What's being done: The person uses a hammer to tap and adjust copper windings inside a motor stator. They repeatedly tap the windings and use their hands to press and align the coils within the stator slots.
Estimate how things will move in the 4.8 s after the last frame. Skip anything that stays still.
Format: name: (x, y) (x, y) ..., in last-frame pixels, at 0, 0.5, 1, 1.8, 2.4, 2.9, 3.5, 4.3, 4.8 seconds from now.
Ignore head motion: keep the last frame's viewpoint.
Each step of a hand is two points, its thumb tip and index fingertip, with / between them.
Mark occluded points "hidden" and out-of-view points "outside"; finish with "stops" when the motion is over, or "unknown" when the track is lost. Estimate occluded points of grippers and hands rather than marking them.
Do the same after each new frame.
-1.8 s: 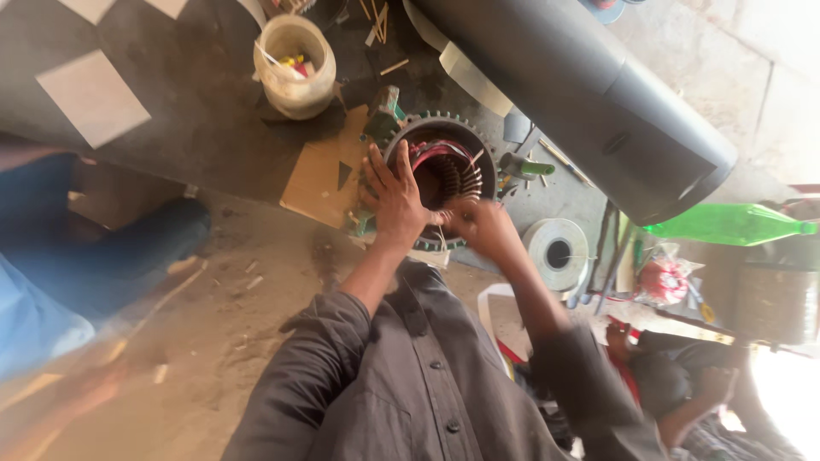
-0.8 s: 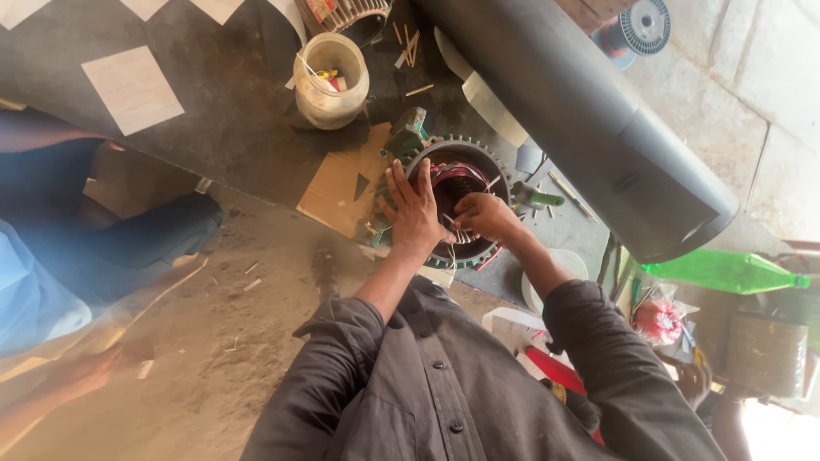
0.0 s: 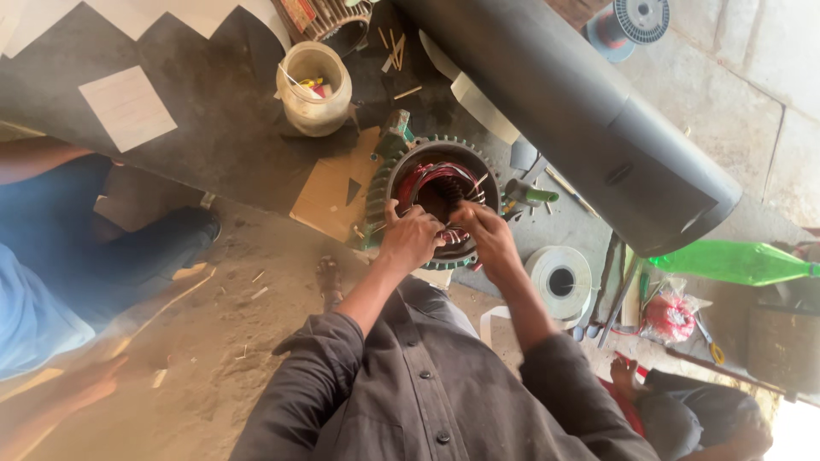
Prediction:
white lacing string: (448, 228) (447, 235) (451, 238) (442, 237) (457, 268) (443, 253) (446, 251) (448, 251) (448, 204)
left hand: (442, 243)/(442, 230) (442, 240)/(438, 236) (427, 205)/(409, 156) (426, 230)/(399, 171) (453, 241)/(410, 176) stops
right hand: (468, 213)/(456, 217) (464, 211)/(459, 228) (431, 168)/(442, 192) (428, 248)/(443, 264) (491, 315)/(482, 305) (446, 221)/(454, 231) (450, 237)/(448, 205) (443, 226)/(443, 216) (452, 164)/(454, 183)

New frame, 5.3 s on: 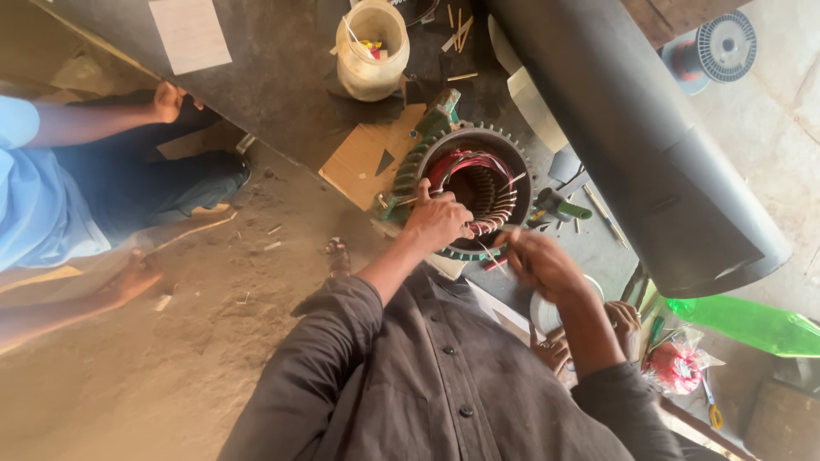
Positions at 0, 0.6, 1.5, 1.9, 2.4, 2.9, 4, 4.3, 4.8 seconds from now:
mallet with green handle: (559, 205) (559, 205) (557, 212) (514, 278) (498, 263) (525, 284) (554, 251) (482, 220) (500, 203)
white lacing string: (486, 248) (478, 224) (477, 213) (487, 216) (492, 214) (493, 211) (497, 223) (482, 254) (478, 249)
left hand: (471, 236)/(463, 226) (470, 235)/(470, 219) (457, 213)/(440, 194) (470, 201)/(459, 205) (477, 194)/(468, 203) (480, 195)/(475, 201) (494, 228)/(483, 222) (479, 290)/(475, 275) (480, 302)/(482, 278)
right hand: (512, 235)/(492, 250) (504, 205)/(503, 228) (550, 216)/(564, 210) (504, 285)/(508, 275) (481, 282)/(488, 282) (506, 268)/(505, 269) (542, 262)/(537, 260) (498, 230)/(505, 250) (509, 198)/(496, 211)

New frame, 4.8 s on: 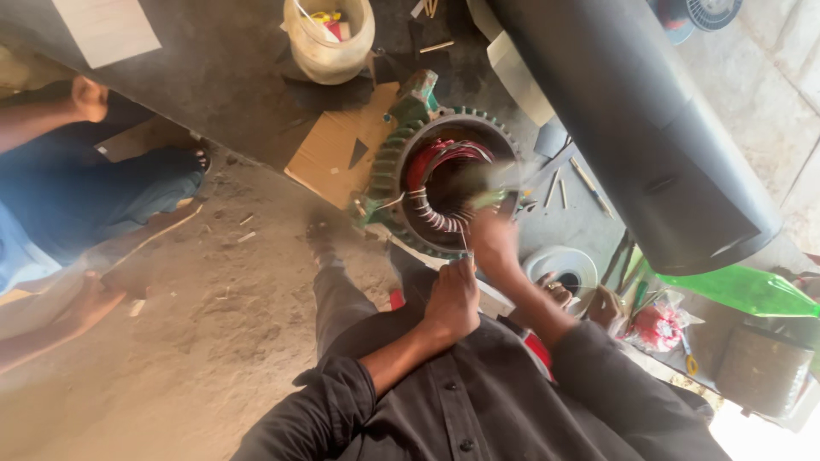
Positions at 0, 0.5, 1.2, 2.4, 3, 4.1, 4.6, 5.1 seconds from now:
mallet with green handle: (484, 190) (523, 168) (470, 186) (518, 173) (458, 204) (541, 187) (532, 186) (532, 186)
white lacing string: (464, 239) (470, 246) (472, 245) (474, 240) hidden (444, 235) (466, 243) (457, 248)
left hand: (469, 295)/(470, 270) (464, 305)/(468, 268) (473, 311)/(471, 263) (489, 320)/(472, 251) (489, 320)/(474, 253) (466, 278)/(456, 263) (499, 320)/(488, 317) (493, 317)/(486, 309)
right hand: (495, 185)/(481, 198) (509, 186)/(492, 202) (466, 207)/(469, 233) (479, 220)/(482, 211) (459, 240)/(451, 229) (538, 185)/(548, 190) (450, 219)/(443, 231) (458, 163)/(451, 169)

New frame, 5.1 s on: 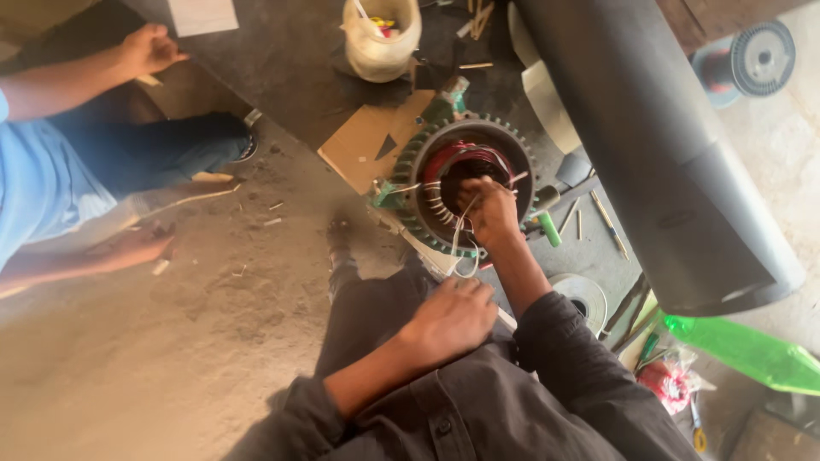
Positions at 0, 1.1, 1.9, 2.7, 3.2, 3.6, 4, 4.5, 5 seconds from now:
white lacing string: (463, 250) (454, 247) (473, 269) (466, 255) (477, 245) (479, 243) (473, 238) (504, 213) (485, 207)
left hand: (485, 319)/(479, 312) (449, 188)/(447, 142) (471, 305)/(452, 237) (473, 231)/(434, 161) (478, 229)/(426, 157) (479, 226)/(427, 154) (476, 229)/(430, 155) (469, 229)/(453, 165) (471, 230)/(461, 216)
right hand: (477, 169)/(470, 173) (463, 165)/(471, 188) (452, 203)/(453, 225) (450, 290)/(460, 295) (481, 217)/(479, 212) (472, 228)/(493, 231) (481, 212)/(479, 185) (566, 191)/(567, 187) (523, 210)/(503, 201)

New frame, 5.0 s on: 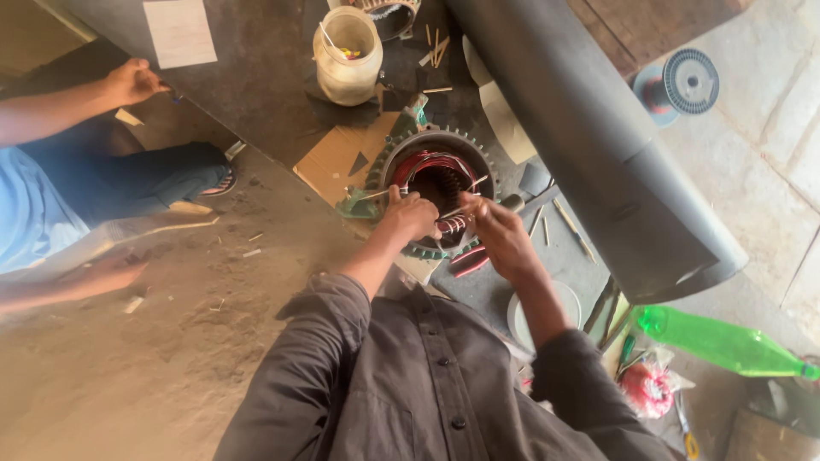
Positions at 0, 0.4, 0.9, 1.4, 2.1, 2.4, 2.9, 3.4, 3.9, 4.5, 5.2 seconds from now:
white lacing string: (452, 214) (448, 224) (447, 247) (464, 256) (462, 242) (461, 194) (455, 238) (447, 222) (448, 195) stops
left hand: (441, 238)/(432, 226) (442, 238)/(439, 218) (443, 233)/(416, 178) (445, 239)/(409, 172) (453, 234)/(411, 169) (449, 237)/(427, 181) (437, 238)/(434, 224) (442, 235)/(441, 218) (429, 212)/(410, 142) (421, 212)/(393, 165) (430, 202)/(404, 137)
right hand: (484, 209)/(466, 204) (471, 222)/(461, 240) (424, 284)/(440, 290) (502, 269)/(507, 266) (438, 221)/(451, 224) (490, 157)/(495, 157) (483, 253)/(471, 252) (458, 208)/(448, 209) (439, 125)/(448, 152) (426, 139)/(440, 165) (429, 135)/(439, 164)

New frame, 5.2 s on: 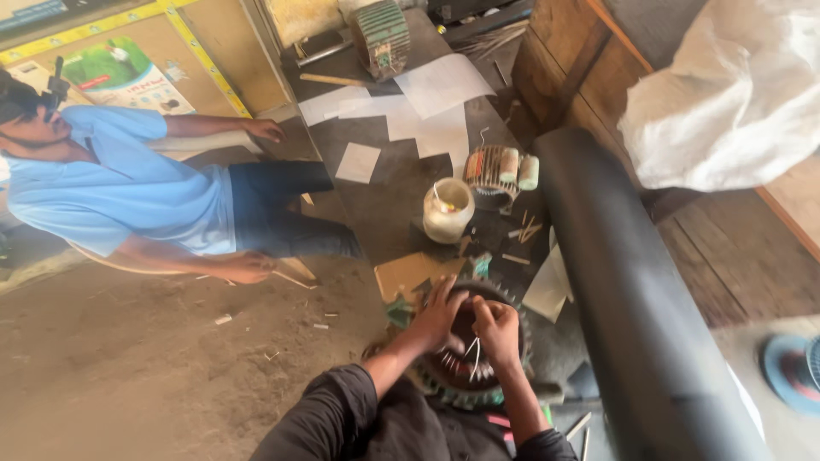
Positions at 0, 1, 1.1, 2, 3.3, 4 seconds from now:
white lacing string: (473, 355) (468, 397) (463, 402) (469, 398) (428, 382) (439, 383)
left hand: (464, 353)/(464, 289) (472, 374)/(410, 328) (473, 377)/(411, 330) (465, 396)/(408, 343) (431, 373)/(414, 295) (443, 375)/(438, 296)
right hand: (480, 293)/(480, 321) (468, 431)/(463, 443) (457, 455)/(455, 460) (542, 349)/(541, 343) (442, 358)/(449, 359) (460, 353)/(457, 349)

